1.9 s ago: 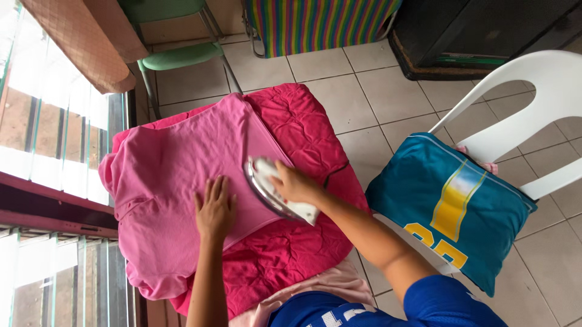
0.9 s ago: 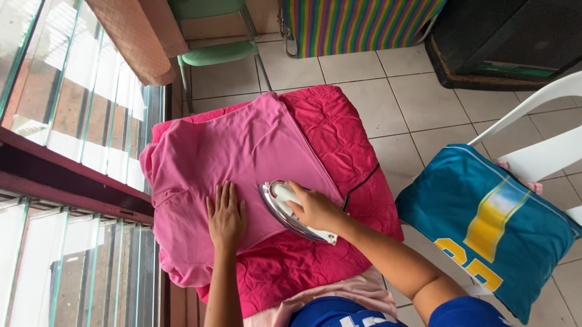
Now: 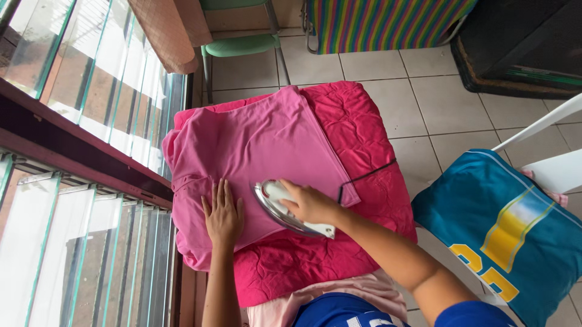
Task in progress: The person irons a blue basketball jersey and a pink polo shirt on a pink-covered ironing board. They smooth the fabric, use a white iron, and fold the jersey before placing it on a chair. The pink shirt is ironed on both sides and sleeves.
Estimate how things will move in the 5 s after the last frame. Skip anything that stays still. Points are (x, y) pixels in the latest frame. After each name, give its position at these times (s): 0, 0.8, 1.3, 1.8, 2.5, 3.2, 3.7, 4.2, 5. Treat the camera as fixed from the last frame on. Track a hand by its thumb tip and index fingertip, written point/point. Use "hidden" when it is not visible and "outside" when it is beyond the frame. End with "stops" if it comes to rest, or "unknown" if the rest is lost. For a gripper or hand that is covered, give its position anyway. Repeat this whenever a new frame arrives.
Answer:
white iron: (291, 209) (259, 198) (237, 194) (243, 214) (258, 195) (283, 146) (341, 190) (329, 133) (343, 143)
left hand: (237, 198)/(222, 180) (214, 205)/(202, 189) (215, 205)/(201, 190) (213, 206)/(200, 191) (213, 207)/(200, 190) (259, 188)/(248, 169) (299, 185)/(289, 165) (300, 183)/(292, 163) (310, 178)/(304, 158)
right hand: (281, 201)/(280, 180) (248, 185)/(250, 165) (228, 179)/(232, 163) (236, 200)/(238, 180) (251, 177)/(252, 158) (272, 126)/(281, 112) (334, 173)/(341, 156) (319, 114)/(327, 102) (329, 127)/(335, 115)

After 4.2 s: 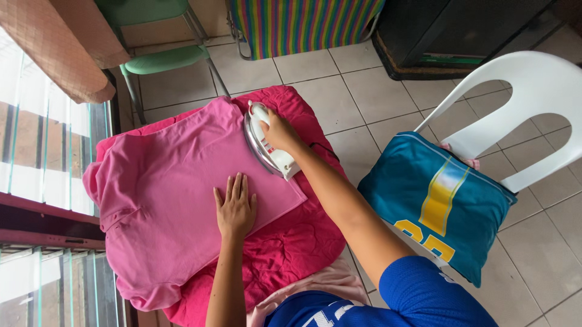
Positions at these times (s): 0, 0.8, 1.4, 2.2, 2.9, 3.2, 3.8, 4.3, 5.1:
white iron: (269, 142) (283, 150) (316, 191) (289, 86) (294, 106) stops
pink polo shirt: (180, 198) (180, 198) (180, 198) (180, 198) (193, 201) (196, 217) (163, 189) (64, 35) (202, 181)
left hand: (253, 195)/(242, 175) (263, 187)/(254, 168) (262, 188)/(253, 169) (299, 179)/(285, 153) (294, 200)/(296, 191) (288, 204)/(293, 191) (66, 152)/(74, 154) outside (142, 285)/(144, 275)
right hand: (261, 122)/(268, 109) (273, 134)/(278, 121) (305, 178)/(307, 163) (287, 121)/(303, 110) (301, 153)/(305, 135) (264, 170)/(260, 156) (230, 91)/(220, 89) outside (294, 197)/(291, 194)

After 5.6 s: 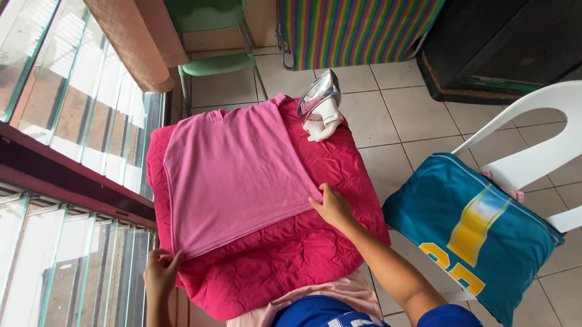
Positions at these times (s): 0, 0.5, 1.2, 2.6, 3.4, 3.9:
white iron: (321, 106) (321, 106) (321, 106) (312, 140) (273, 157) (281, 163)
pink polo shirt: (236, 173) (195, 99) (242, 169) (231, 173) stops
left hand: (179, 254)/(172, 260) (79, 129)/(93, 120) (180, 251)/(185, 251) (265, 195)/(259, 183) (263, 196)/(249, 179) (266, 195)/(249, 178)
right hand: (313, 199)/(320, 190) (285, 54)/(276, 52) (330, 182)/(331, 187) (307, 136)/(309, 142) (261, 138)/(268, 146) (276, 148)/(285, 146)

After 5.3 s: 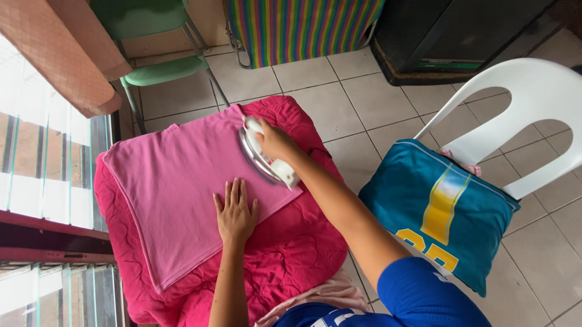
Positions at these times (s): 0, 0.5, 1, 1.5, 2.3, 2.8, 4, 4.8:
white iron: (267, 153) (273, 172) (265, 150) (274, 153) (268, 156) (259, 211) (193, 213) (185, 230)
left hand: (255, 199)/(239, 180) (254, 198)/(236, 178) (253, 200)/(234, 182) (256, 199)/(236, 180) (255, 199)/(235, 181) (214, 227)/(196, 209) (172, 265)/(148, 252) (157, 271)/(133, 264)
right hand: (258, 135)/(261, 120) (266, 154)/(269, 139) (253, 130)/(255, 117) (266, 132)/(273, 128) (259, 136)/(267, 130) (244, 194)/(252, 184) (173, 196)/(180, 181) (158, 216)/(168, 196)

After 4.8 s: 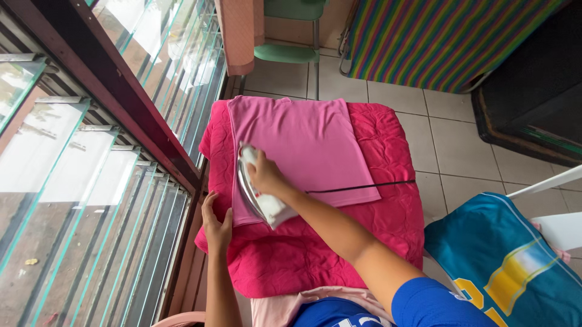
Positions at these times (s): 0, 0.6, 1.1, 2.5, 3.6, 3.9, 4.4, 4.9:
white iron: (262, 186) (260, 213) (255, 208) (300, 154) (329, 150) (354, 186) (349, 161) (359, 194)
left hand: (230, 209)/(216, 193) (210, 206)/(211, 193) (209, 205)/(211, 191) (273, 195)/(261, 175) (306, 193)/(297, 171) (306, 194)/(298, 172) (313, 188)/(313, 170) (345, 156)/(347, 147)
right hand: (249, 164)/(259, 152) (244, 190)/(256, 172) (239, 190)/(248, 177) (296, 129)/(306, 126) (328, 125)/(335, 122) (351, 163)/(355, 155) (349, 140)/(355, 137) (357, 173)/(362, 163)

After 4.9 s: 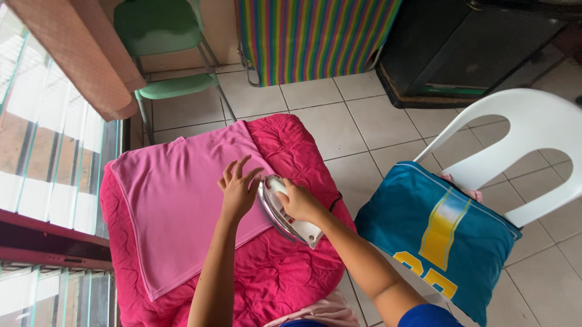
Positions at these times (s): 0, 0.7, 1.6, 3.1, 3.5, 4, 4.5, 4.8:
white iron: (287, 211) (277, 196) (289, 193) (285, 118) (291, 120) (292, 126) stops
pink polo shirt: (191, 202) (191, 202) (191, 202) (191, 202) (191, 202) (202, 199) (203, 195) (202, 193)
left hand: (259, 180)/(259, 169) (261, 199)/(245, 179) (253, 214)/(239, 195) (271, 222)/(268, 205) (245, 233)/(244, 227) (231, 240)/(228, 231) (146, 266)/(148, 260) (157, 260)/(156, 242)
right hand: (277, 192)/(282, 178) (267, 176)/(272, 167) (282, 173)/(285, 164) (289, 137)/(304, 123) (292, 150)/(311, 136) (288, 210)/(287, 195) (291, 190)/(281, 184) (280, 211)/(271, 202)

